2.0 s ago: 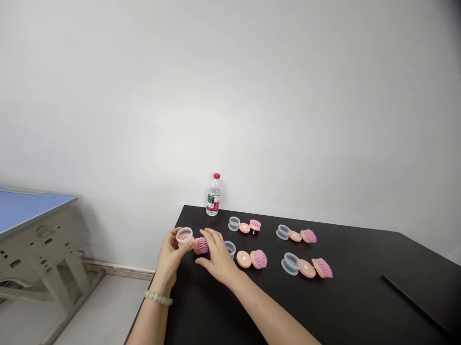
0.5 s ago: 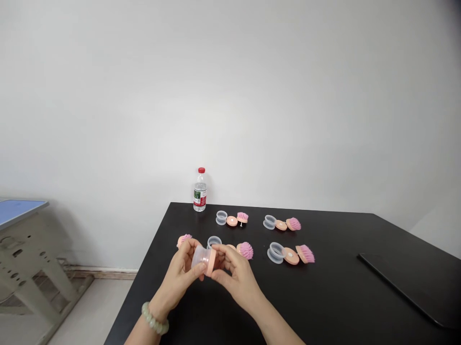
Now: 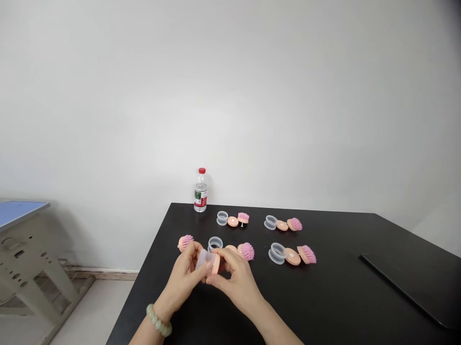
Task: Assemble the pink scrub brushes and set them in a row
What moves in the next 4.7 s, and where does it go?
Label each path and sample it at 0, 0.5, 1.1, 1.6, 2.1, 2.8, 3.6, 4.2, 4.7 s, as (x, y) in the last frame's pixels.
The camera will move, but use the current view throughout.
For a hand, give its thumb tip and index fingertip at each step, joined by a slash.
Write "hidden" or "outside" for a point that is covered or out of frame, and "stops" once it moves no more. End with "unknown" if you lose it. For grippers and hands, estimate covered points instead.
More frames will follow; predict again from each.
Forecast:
clear plastic brush body: (206, 262) (182, 250) (166, 241) (168, 240) (166, 241) (163, 241) (166, 241) stops
peach brush cap: (215, 265) (213, 266) (206, 273) (200, 255) (169, 248) (174, 249) (177, 243) stops
right hand: (204, 277)/(207, 255) (213, 271)/(209, 247) (207, 284)/(201, 257) (198, 269)/(195, 255) (165, 257)/(168, 245) (171, 257)/(173, 236) (192, 247)/(185, 233) (186, 247)/(187, 237) (187, 249)/(188, 240)

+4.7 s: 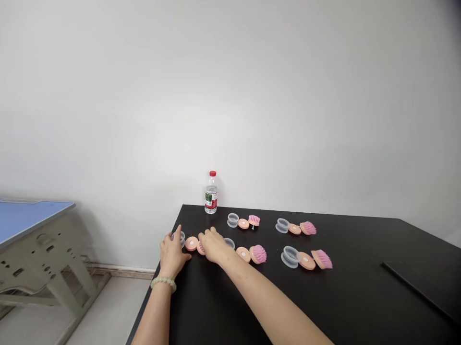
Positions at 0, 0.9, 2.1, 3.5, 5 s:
clear plastic brush body: (282, 225) (282, 225) (282, 225) (282, 225) (272, 274)
pink bristle brush head: (308, 228) (308, 228) (308, 228) (328, 225) (305, 268)
right hand: (200, 249)/(201, 241) (201, 241)/(202, 234) (292, 314)/(284, 309) (317, 224)/(320, 220) (301, 290)/(291, 254)

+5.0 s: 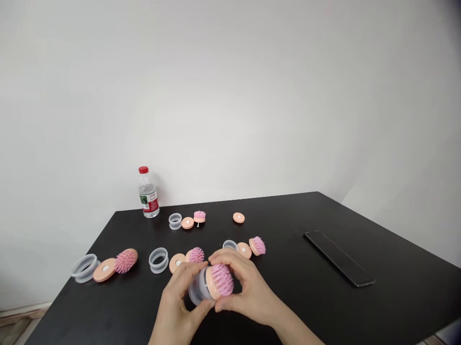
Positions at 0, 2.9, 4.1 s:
clear plastic brush body: (200, 287) hidden (210, 282)
peach brush cap: (239, 218) (238, 216) (221, 279)
pink bristle brush head: (220, 281) hidden (192, 287)
right hand: (210, 315)/(210, 265) (233, 215)/(233, 209) (210, 310)/(221, 271)

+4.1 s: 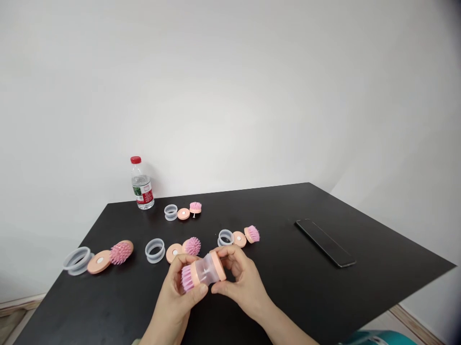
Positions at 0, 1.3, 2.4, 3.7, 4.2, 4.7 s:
clear plastic brush body: (206, 270) (205, 274) (218, 283) (237, 203) (244, 202) (244, 202)
peach brush cap: (218, 266) (214, 272) (225, 280) (237, 208) (242, 205) (243, 205)
pink bristle brush head: (189, 277) (188, 279) (203, 297) (237, 196) (245, 197) (245, 196)
left hand: (208, 280)/(198, 264) (207, 281)/(198, 267) (218, 294)/(211, 284) (208, 286)/(206, 263) unknown
right hand: (207, 296)/(217, 259) (214, 295)/(210, 254) (225, 258)/(218, 291) (232, 203)/(234, 196) (242, 197)/(244, 194) (236, 251)/(234, 229)

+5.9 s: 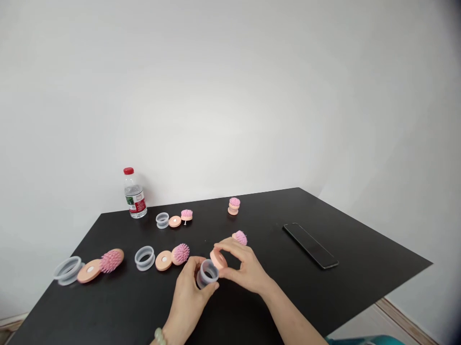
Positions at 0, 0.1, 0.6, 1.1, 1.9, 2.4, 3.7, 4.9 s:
clear plastic brush body: (208, 273) (206, 276) (202, 283) (204, 288) (200, 276) (203, 288) (202, 272) (203, 275)
peach brush cap: (218, 260) (215, 266) (214, 280) (216, 280) (213, 273) (215, 283) (193, 270) (196, 277)
pink bristle brush head: (240, 238) (240, 238) (240, 238) (240, 238) (240, 238) (240, 238) (238, 239) (217, 271)
left hand: (215, 280)/(210, 267) (217, 281)/(211, 267) (217, 294)/(209, 278) (218, 309)/(208, 283) (211, 282)/(207, 272) (211, 275)/(211, 285) (200, 267)/(198, 256) (209, 273)/(208, 265)
right hand: (216, 270)/(214, 248) (212, 279)/(209, 255) (212, 306)/(203, 266) (214, 305)/(211, 278) (210, 304)/(205, 261) (213, 306)/(205, 270) (234, 246)/(233, 232) (209, 300)/(208, 262)

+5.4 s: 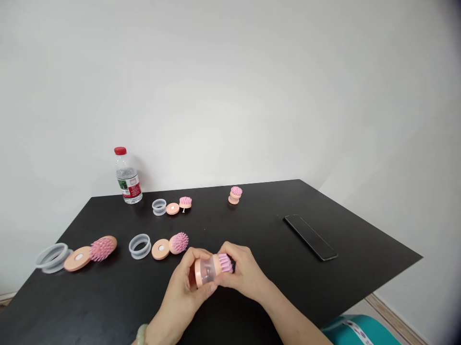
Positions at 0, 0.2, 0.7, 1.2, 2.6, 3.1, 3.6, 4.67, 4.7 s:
clear plastic brush body: (207, 269) (201, 263) (201, 262) (213, 269) (221, 199) stops
peach brush cap: (198, 273) (192, 266) (192, 264) hidden hidden (220, 202) stops
pink bristle brush head: (223, 265) (215, 258) (215, 259) (222, 261) (222, 194) stops
clear plastic brush body: (159, 207) (159, 207) (159, 207) (159, 207) (159, 207) (159, 207) (159, 207) (200, 262) (199, 262)
peach brush cap: (172, 208) (172, 208) (172, 208) (172, 208) (172, 208) (169, 209) (156, 203) (205, 254) (204, 255)
left hand: (219, 277)/(212, 262) (212, 269)/(206, 256) (212, 268)/(205, 256) (206, 277)/(218, 259) (205, 297)/(223, 259) unknown
right hand: (208, 290)/(219, 264) (214, 301)/(211, 236) (212, 288)/(210, 240) (213, 253)/(215, 258) (189, 207)/(187, 195) (167, 218)/(166, 210) (150, 205)/(150, 198) (204, 277)/(195, 237) (205, 279)/(195, 237)

